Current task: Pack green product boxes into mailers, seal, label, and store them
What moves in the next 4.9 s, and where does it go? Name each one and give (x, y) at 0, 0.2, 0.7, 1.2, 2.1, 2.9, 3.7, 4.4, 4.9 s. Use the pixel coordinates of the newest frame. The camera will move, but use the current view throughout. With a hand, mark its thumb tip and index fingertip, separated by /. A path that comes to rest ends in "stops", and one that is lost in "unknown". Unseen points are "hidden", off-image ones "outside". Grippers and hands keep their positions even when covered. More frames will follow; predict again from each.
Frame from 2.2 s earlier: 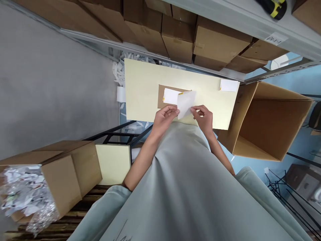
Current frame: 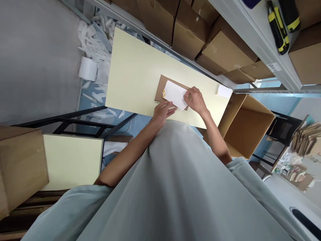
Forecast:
white adhesive label: (176, 95) (175, 93) (175, 92) (175, 92) (173, 91) (175, 94) (175, 94) (190, 105) hidden
small brown taped mailer box: (173, 94) (173, 94) (173, 94) (173, 94) (173, 94) (173, 94) (173, 94) (185, 114) (196, 125)
left hand: (175, 101)/(170, 103) (174, 99)/(171, 102) (172, 96)/(170, 99) (172, 96)/(170, 99) (174, 96)/(178, 86) (172, 99)/(177, 89) (153, 90)/(151, 79) (172, 106)/(173, 99) (186, 119)/(187, 112)
right hand: (186, 96)/(185, 97) (185, 91)/(184, 92) (183, 89)/(183, 91) (182, 88)/(182, 91) (172, 95)/(176, 85) (176, 100)/(180, 90) (189, 105)/(195, 99) (192, 123)/(198, 119) (194, 133)/(206, 124)

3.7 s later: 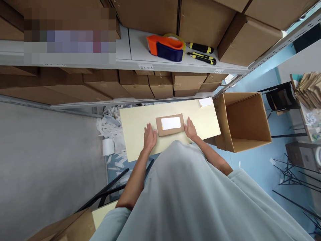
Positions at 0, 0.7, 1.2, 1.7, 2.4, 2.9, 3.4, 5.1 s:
white adhesive label: (171, 123) (185, 124) hidden hidden hidden hidden hidden hidden
small brown taped mailer box: (170, 125) (184, 132) (194, 135) (207, 131) (237, 131) (231, 124) (220, 121) (220, 125)
small brown taped mailer box: hidden hidden (222, 113) (222, 113) (222, 113) (222, 113) (222, 113) (213, 110)
left hand: (155, 129)/(151, 123) (172, 132)/(171, 127) (189, 135)/(186, 130) (211, 133)/(205, 125) (240, 128)/(237, 122) (231, 123)/(227, 119) (221, 119)/(218, 115) (218, 112)/(213, 108)
right hand: (185, 124)/(187, 118) (194, 136)/(198, 130) (202, 143)/(207, 129) (219, 142)/(221, 130) (242, 142)/(246, 133) (238, 130)/(237, 122) (224, 126)/(226, 120) (219, 132)/(224, 128)

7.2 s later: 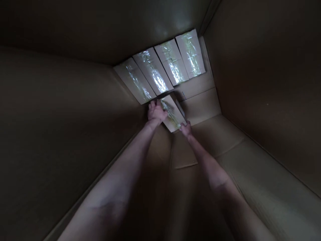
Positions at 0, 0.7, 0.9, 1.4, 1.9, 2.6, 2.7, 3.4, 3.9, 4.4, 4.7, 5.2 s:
small brown taped mailer box: (172, 113) (157, 124) (157, 124) hidden hidden hidden hidden hidden hidden hidden hidden hidden
green product box with pink picture: hidden hidden hidden hidden hidden (189, 213) (189, 213) (189, 213) (189, 213) (191, 213) (191, 211) outside
left hand: (165, 111)/(157, 101) (186, 162)/(186, 151) outside unknown

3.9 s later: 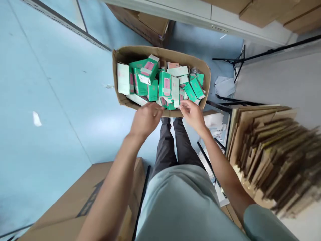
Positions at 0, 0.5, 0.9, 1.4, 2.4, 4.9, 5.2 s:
green product box with pink picture: (149, 70) (147, 66) (147, 65) (162, 111) outside outside outside
left hand: (163, 109)/(163, 110) (154, 74)/(134, 62) (150, 72)/(140, 68) (161, 118)/(151, 109) outside/(237, 234) outside unknown
right hand: (178, 105)/(177, 103) (160, 85)/(159, 86) (164, 99)/(164, 100) (165, 99)/(168, 91) outside outside outside

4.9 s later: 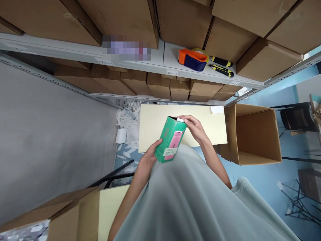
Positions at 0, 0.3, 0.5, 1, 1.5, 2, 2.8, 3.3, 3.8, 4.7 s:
green product box with pink picture: (171, 139) (170, 137) (169, 137) (171, 138) (168, 141) (171, 143) (176, 146) (175, 146) (176, 146) (167, 138)
right hand: (183, 120)/(181, 120) (183, 119)/(181, 120) (178, 121)/(176, 118) (169, 123)/(169, 114) (164, 147)/(167, 128) (171, 148)/(174, 130) (180, 149)/(175, 136) (182, 151)/(175, 137) (183, 149)/(176, 139) (175, 141)/(173, 132)

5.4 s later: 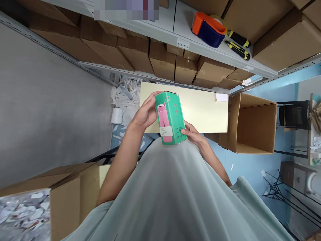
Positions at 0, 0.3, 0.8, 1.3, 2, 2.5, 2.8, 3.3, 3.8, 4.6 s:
green product box with pink picture: (171, 118) (167, 117) (170, 113) (166, 111) (168, 110) (173, 115) (181, 116) (188, 113) (191, 112) (159, 109)
left hand: (157, 96)/(165, 96) (165, 99)/(162, 98) (156, 95)/(159, 91) (164, 97)/(159, 92) (159, 96)/(158, 89) (174, 103)/(167, 96) (171, 99)/(169, 96) (186, 97)/(179, 95) (190, 98)/(182, 96) (159, 99)/(150, 90)
right hand: (179, 131)/(170, 118) (178, 129)/(173, 114) (177, 129)/(172, 117) (179, 124)/(175, 116) (180, 126)/(174, 122) (176, 129)/(176, 117) (189, 129)/(180, 128) (197, 127)/(193, 113) (191, 128)/(197, 109) (160, 123)/(165, 110)

